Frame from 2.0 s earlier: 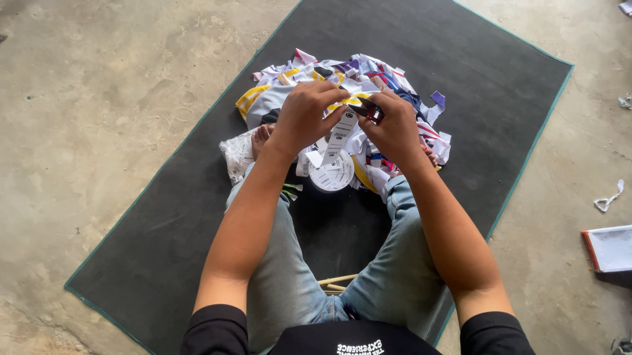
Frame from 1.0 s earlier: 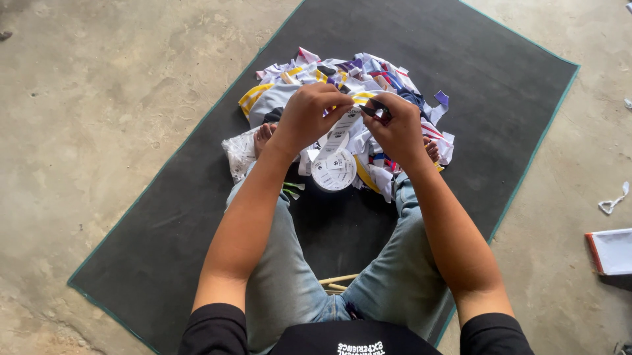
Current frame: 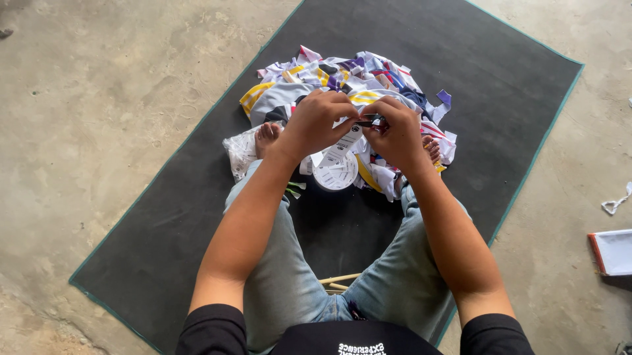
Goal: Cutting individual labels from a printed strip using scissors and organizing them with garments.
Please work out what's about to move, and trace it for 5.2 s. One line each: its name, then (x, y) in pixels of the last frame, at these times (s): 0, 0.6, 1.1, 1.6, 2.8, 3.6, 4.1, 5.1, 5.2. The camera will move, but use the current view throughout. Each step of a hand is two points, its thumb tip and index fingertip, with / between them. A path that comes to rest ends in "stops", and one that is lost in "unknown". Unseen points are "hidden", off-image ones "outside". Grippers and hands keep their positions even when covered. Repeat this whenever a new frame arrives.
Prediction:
red-handled black thread snips: (372, 123) (369, 124) (400, 113) (373, 121) (387, 120) (380, 124) (380, 124) (389, 118) (388, 117)
white printed label strip: (343, 144) (336, 145) (324, 132) (340, 141) (348, 133) (349, 137) (351, 135) (344, 138) (344, 139)
left hand: (355, 118)/(357, 116) (352, 116)/(351, 119) (332, 104)/(332, 107) (352, 114)/(355, 113) (350, 112)/(356, 105) (352, 113)/(354, 109) (351, 116)/(351, 116) (357, 117)/(361, 116) (357, 115)/(359, 114)
right hand: (365, 123)/(361, 114) (366, 126)/(368, 121) (397, 114)/(391, 105) (364, 118)/(361, 111) (379, 119)/(373, 113) (369, 123)/(365, 115) (367, 123)/(363, 117) stops

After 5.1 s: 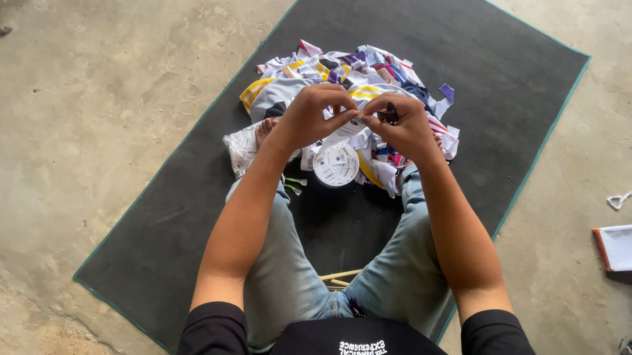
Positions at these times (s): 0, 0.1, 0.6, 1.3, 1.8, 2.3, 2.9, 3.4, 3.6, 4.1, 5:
red-handled black thread snips: (389, 113) (387, 112) (390, 112) (389, 116) (398, 91) (388, 103) (392, 101) (397, 104) (399, 102) (404, 100) (405, 99)
left hand: (357, 113)/(360, 112) (356, 111)/(358, 110) (356, 110)/(350, 115) (358, 121)/(354, 121) (353, 106)/(351, 95) (361, 106)/(360, 104) (358, 95)/(356, 95) (350, 82)/(351, 86) (352, 84)/(356, 91) (355, 85)/(364, 74) (354, 85)/(360, 79)
right hand: (363, 118)/(360, 112) (363, 117)/(359, 112) (365, 118)/(361, 115) (362, 127)/(363, 125) (373, 95)/(371, 95) (365, 115)/(364, 115) (365, 110)/(365, 103) (363, 111)/(363, 106) (366, 109)/(366, 102) (371, 103)/(373, 95) (372, 102)/(374, 95)

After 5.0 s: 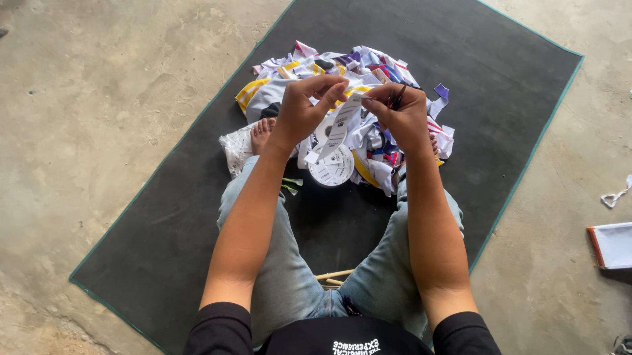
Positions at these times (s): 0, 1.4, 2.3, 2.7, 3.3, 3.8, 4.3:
red-handled black thread snips: (397, 100) (388, 102) (393, 96) (397, 94) (396, 109) (391, 113) (382, 118)
white printed label strip: (338, 129) (334, 132) (340, 126) (345, 122) (340, 125) (348, 126) (353, 131)
left hand: (346, 86)/(351, 79) (353, 96)/(354, 78) (354, 103)/(348, 92) (356, 111)/(365, 86) (349, 107)/(362, 90) (353, 116)/(367, 87) (357, 125)/(372, 95)
right hand: (364, 103)/(366, 96) (355, 103)/(357, 95) (357, 100)/(365, 93) (365, 99)/(374, 83) (397, 116)/(384, 106) (387, 111)/(386, 114) (375, 120)/(377, 117)

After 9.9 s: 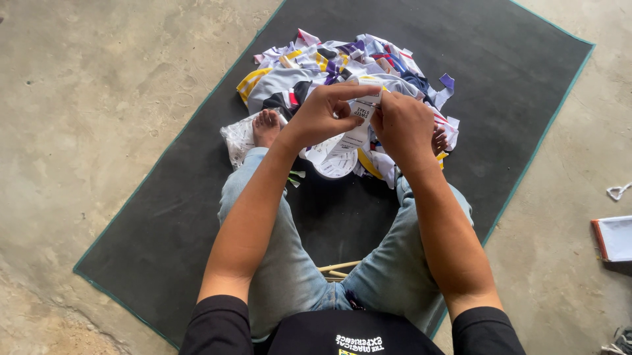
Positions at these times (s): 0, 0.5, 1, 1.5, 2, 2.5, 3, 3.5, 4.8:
red-handled black thread snips: (375, 105) (376, 105) (373, 102) (409, 86) (407, 86) (402, 115) (370, 131) (345, 144) (351, 71)
white printed label strip: (357, 130) (356, 131) (353, 130) (351, 129) (342, 132) (306, 136) (303, 131) (300, 131) (321, 125)
small white cut label: hidden hidden hidden hidden (366, 86) (415, 103) (352, 152) (334, 154) hidden
left hand: (359, 121)/(379, 85) (359, 121)/(379, 86) (357, 118)/(377, 83) (357, 117)/(375, 81) (351, 113)/(362, 65) (319, 110)/(321, 79) (309, 90)/(308, 91) (305, 93)/(308, 89) (337, 76)/(335, 75)
right hand: (379, 108)/(383, 103) (379, 109)/(382, 102) (380, 106)/(382, 111) (376, 90)/(387, 99) (371, 91)/(397, 97) (408, 140)/(409, 126) (361, 154)/(356, 153) (339, 155)/(339, 154) (329, 85)/(333, 75)

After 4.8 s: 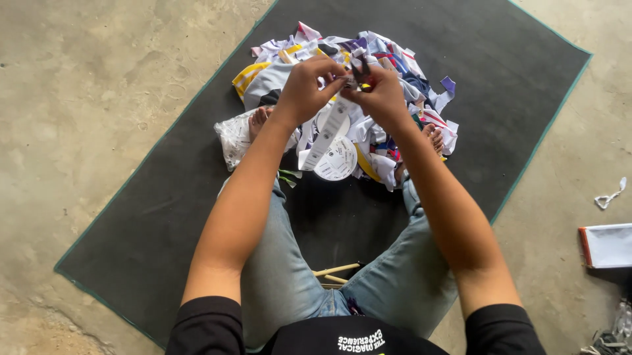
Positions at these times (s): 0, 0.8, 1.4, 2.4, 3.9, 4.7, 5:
red-handled black thread snips: (362, 77) (464, 78) (463, 49) (382, 106) (505, 76) (398, 99) (385, 114)
white printed label strip: (328, 132) (397, 108) (384, 91) (354, 100) (406, 87) (365, 118) (365, 146)
left hand: (348, 81)/(345, 81) (384, 123)/(386, 119) (378, 102)/(370, 106) (361, 78)/(366, 82) (338, 116)/(345, 88) (355, 118)/(377, 101) (337, 100)/(373, 80)
right hand: (338, 90)/(343, 79) (429, 77)/(437, 79) (423, 54)/(430, 63) (357, 119)/(353, 107) (484, 65)/(482, 58) (371, 111)/(381, 68) (361, 134)/(360, 101)

